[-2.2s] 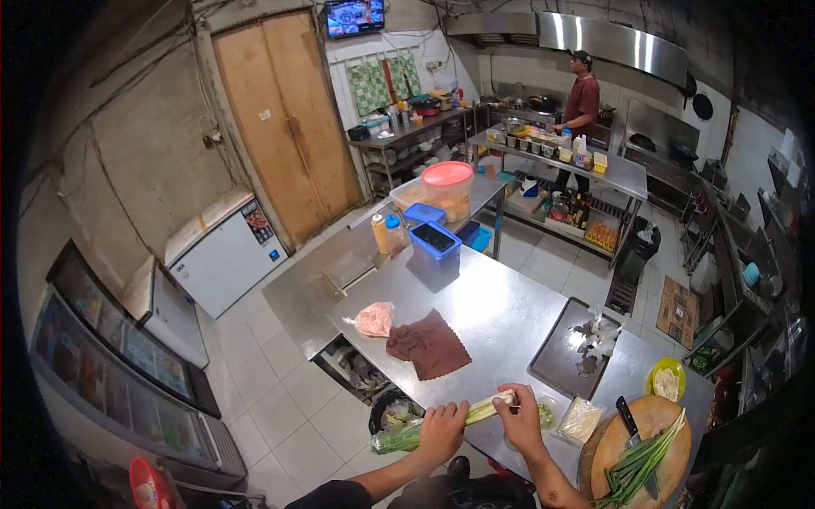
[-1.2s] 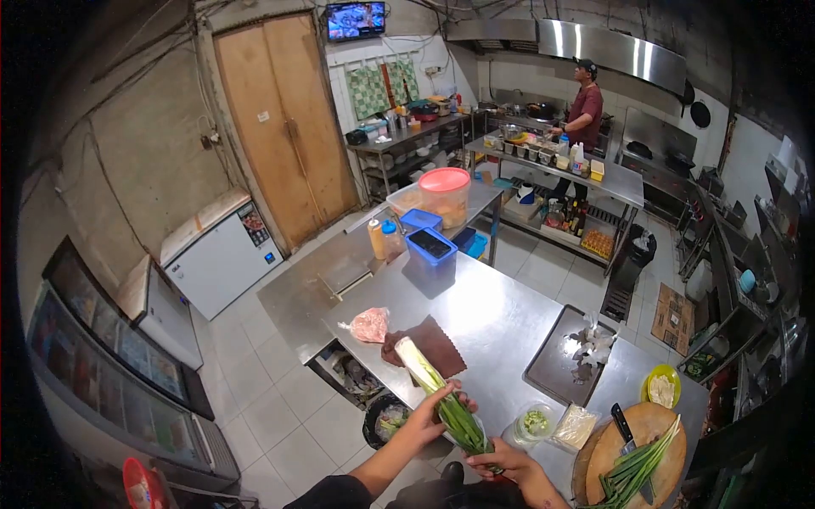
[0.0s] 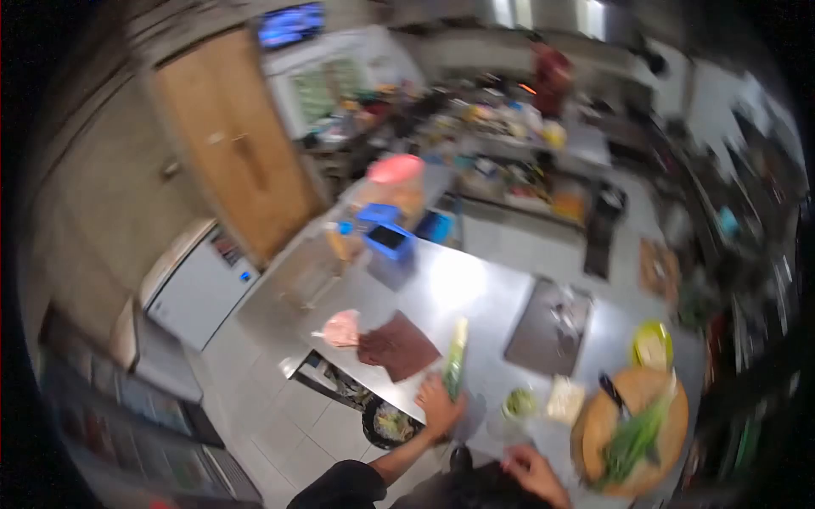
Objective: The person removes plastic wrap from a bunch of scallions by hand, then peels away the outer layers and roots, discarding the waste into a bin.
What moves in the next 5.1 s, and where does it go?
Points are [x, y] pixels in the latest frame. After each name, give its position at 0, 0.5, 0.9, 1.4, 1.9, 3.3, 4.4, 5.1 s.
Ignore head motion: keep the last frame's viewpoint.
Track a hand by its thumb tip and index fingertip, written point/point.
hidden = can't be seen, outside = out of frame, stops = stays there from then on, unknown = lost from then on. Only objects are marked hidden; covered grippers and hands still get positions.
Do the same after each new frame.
loose scallion bunch: [635, 435] [644, 430] [624, 434] [670, 437] [618, 456] [607, 452] [617, 446] [601, 448]
left hand: [462, 391]/[434, 370] [482, 422]/[465, 410] [542, 441]/[528, 429] [583, 448]/[578, 434] [623, 414]/[627, 425] [614, 413]/[613, 423] [617, 393]/[629, 397] [619, 402]/[613, 412]
right hand: [504, 462]/[507, 452] [659, 421]/[658, 424] [651, 391]/[663, 392] [679, 390]/[674, 394] [613, 469]/[602, 463] [642, 437]/[638, 435] [631, 415]/[628, 408] [708, 363]/[710, 366]

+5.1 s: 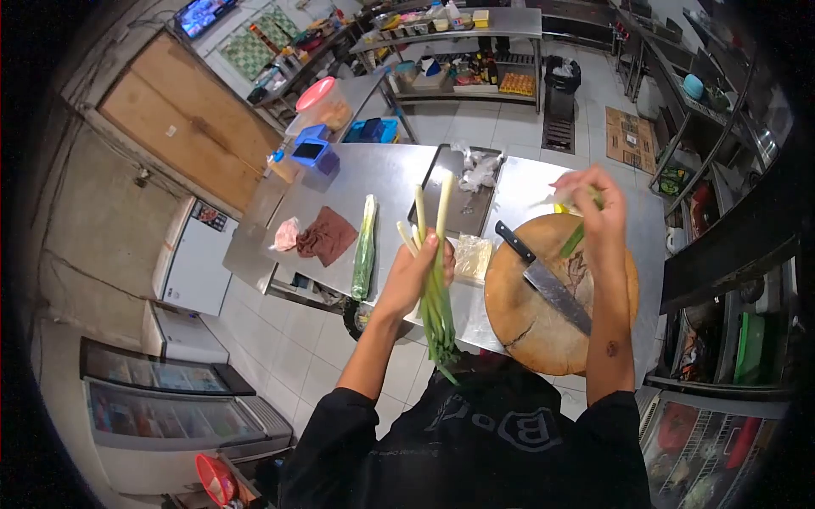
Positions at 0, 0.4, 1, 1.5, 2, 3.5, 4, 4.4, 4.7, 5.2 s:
loose scallion bunch: [434, 286] [443, 274] [428, 320] [442, 329] [447, 331] [432, 336] [438, 330] [439, 328] stops
left hand: [435, 230]/[443, 245] [455, 236]/[467, 257] [448, 287]/[454, 302] [463, 307]/[465, 321] [467, 311]/[471, 317] [452, 300]/[466, 298] [452, 295]/[462, 303] [453, 297]/[459, 299] [454, 298]/[458, 304] [461, 302]/[454, 302]
right hand: [574, 183]/[575, 184] [466, 235]/[475, 229] [467, 279]/[469, 275] [478, 296]/[479, 293] [477, 299]/[479, 296] [496, 264]/[487, 276] [463, 272]/[465, 259] [474, 259]/[471, 265] [485, 258]/[471, 271] [478, 271]/[470, 268]

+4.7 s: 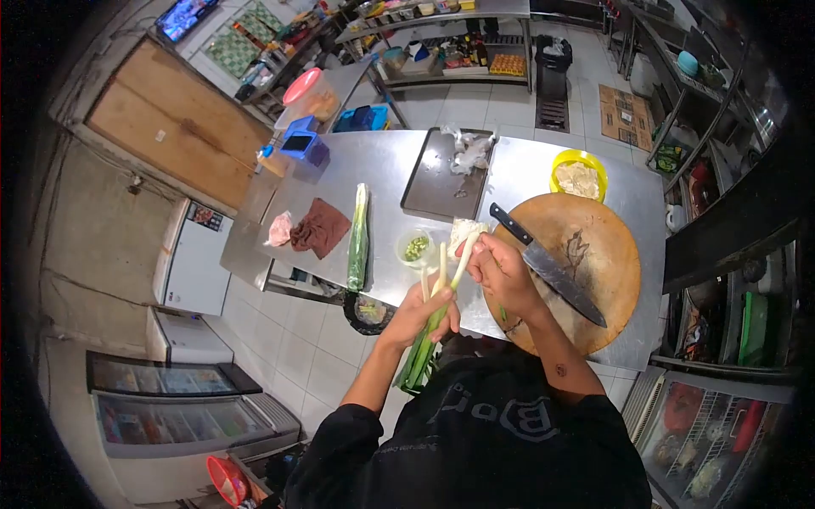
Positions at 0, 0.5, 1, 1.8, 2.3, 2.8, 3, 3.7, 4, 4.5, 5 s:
loose scallion bunch: [432, 318] [432, 312] [399, 311] [323, 322] [239, 383] [224, 401] [221, 401] [191, 343] [190, 332] stops
left hand: [448, 286]/[453, 292] [455, 289]/[449, 290] [437, 301]/[428, 291] [280, 283]/[302, 290] [206, 370]/[215, 378] [199, 401]/[206, 405] [192, 401]/[205, 408] [171, 350]/[184, 346] [175, 334]/[188, 329] [173, 330]/[181, 327] [172, 330]/[178, 324]
right hand: [478, 243]/[464, 257] [472, 257]/[463, 255] [471, 271]/[466, 262] [470, 255]/[472, 278] [333, 323]/[342, 325] [244, 357]/[251, 360] [235, 381]/[236, 381] [211, 315]/[205, 314] [204, 303]/[198, 302] [205, 317]/[204, 312] [195, 316]/[194, 314]

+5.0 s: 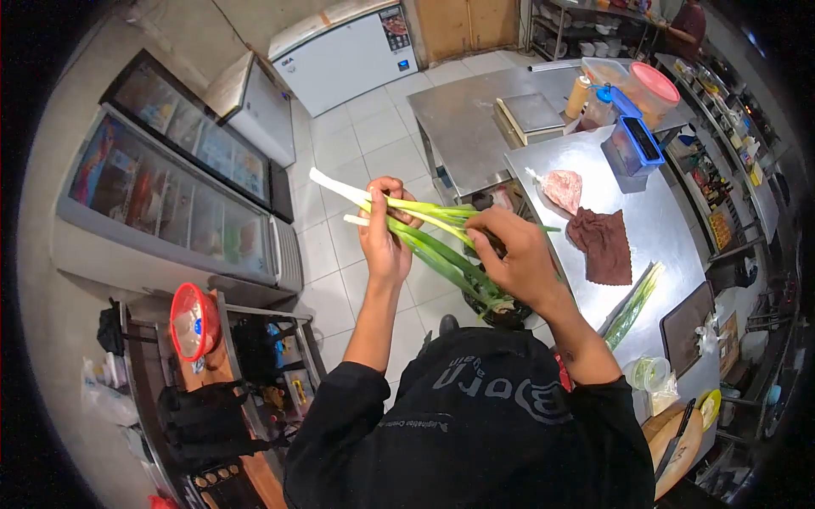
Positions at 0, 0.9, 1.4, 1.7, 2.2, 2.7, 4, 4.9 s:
loose scallion bunch: [414, 227] [384, 202] [451, 228] [442, 242] [436, 263] [423, 236] [401, 236] [429, 228]
left hand: [374, 186]/[396, 186] [305, 174]/[329, 175] [480, 224]/[481, 223] [459, 251]/[458, 253] [460, 257]/[461, 267] [436, 215]/[443, 227] [351, 171]/[366, 181] [396, 161]/[401, 185]
right hand: [476, 234]/[475, 227] [512, 244]/[517, 236] [507, 208]/[508, 205] [576, 176]/[572, 174] [505, 220]/[501, 213] [505, 225]/[501, 224] [514, 244]/[503, 242] [447, 230]/[450, 223]

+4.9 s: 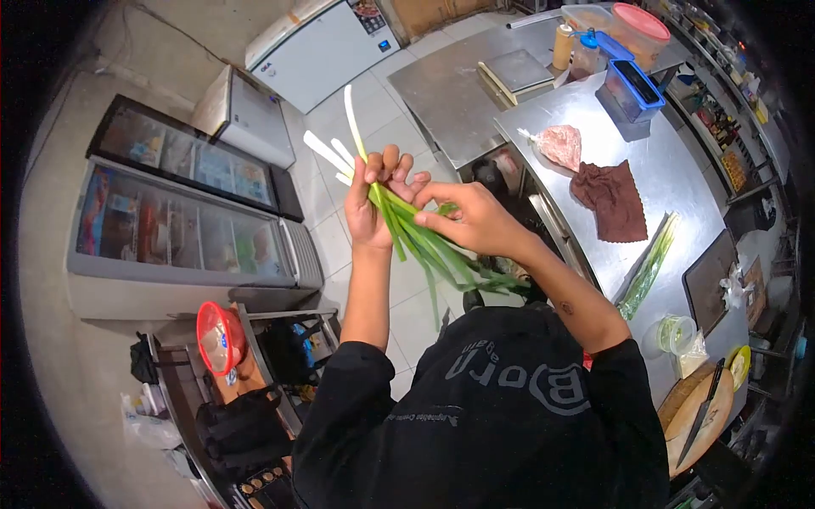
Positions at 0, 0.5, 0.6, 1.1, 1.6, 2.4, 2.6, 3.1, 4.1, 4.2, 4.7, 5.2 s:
loose scallion bunch: [405, 216] [369, 203] [423, 208] [453, 206] [416, 225] [440, 222] [448, 219] [412, 195] [441, 188] [443, 189] [430, 183] [450, 191]
left hand: [358, 154]/[367, 178] [364, 167]/[369, 173] [450, 187]/[446, 186] [469, 209]/[464, 208] [433, 218]/[433, 214] [451, 197]/[461, 205] [469, 198]/[479, 204] [369, 136]/[396, 132] [387, 137]/[408, 137] [385, 138]/[409, 136] [376, 146]/[395, 147] [426, 147]/[428, 148]
right hand: [425, 216]/[429, 206] [486, 177]/[488, 182] [478, 179]/[480, 182] [530, 151]/[523, 156] [628, 119]/[619, 130] [503, 131]/[482, 139] [475, 130]/[458, 142] [466, 218]/[454, 222] [476, 198]/[469, 200] [479, 198]/[469, 202] [463, 234]/[470, 202] [459, 190]/[470, 184]

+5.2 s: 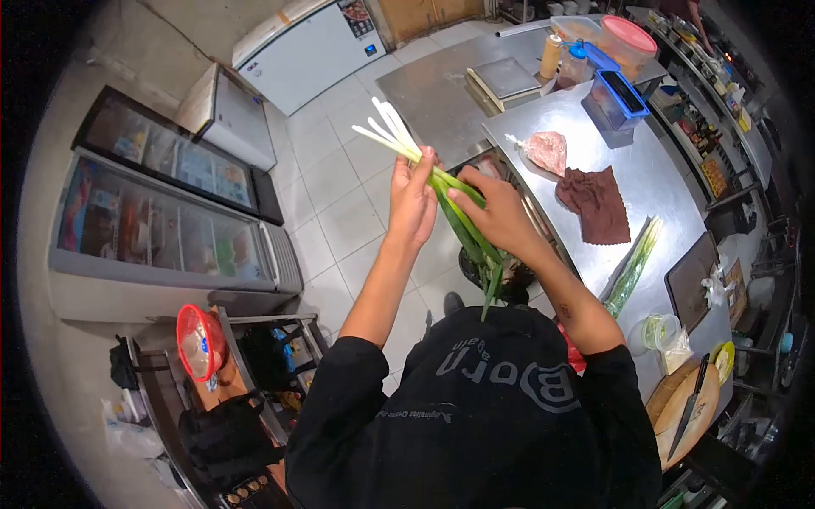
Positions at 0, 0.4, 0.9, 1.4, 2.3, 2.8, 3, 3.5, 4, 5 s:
loose scallion bunch: [446, 191] [412, 191] [374, 189] [379, 185] [381, 191] [390, 196] [387, 198] [332, 207] [359, 215] [374, 185]
left hand: [424, 146]/[425, 148] [360, 136]/[372, 145] [289, 135]/[305, 144] [295, 129]/[310, 139] [308, 150]/[319, 153] [317, 150]/[330, 154] [318, 142]/[329, 145] [297, 139]/[298, 154] [331, 133]/[329, 145] [321, 153]/[322, 160]
right hand: [455, 190]/[465, 184] [478, 187]/[464, 197] [485, 233]/[479, 233] [455, 230]/[463, 218] [490, 211]/[485, 220] [448, 217]/[455, 204] [454, 222]/[461, 221] [491, 202]/[484, 207] [435, 235]/[433, 238] [500, 213]/[490, 213]

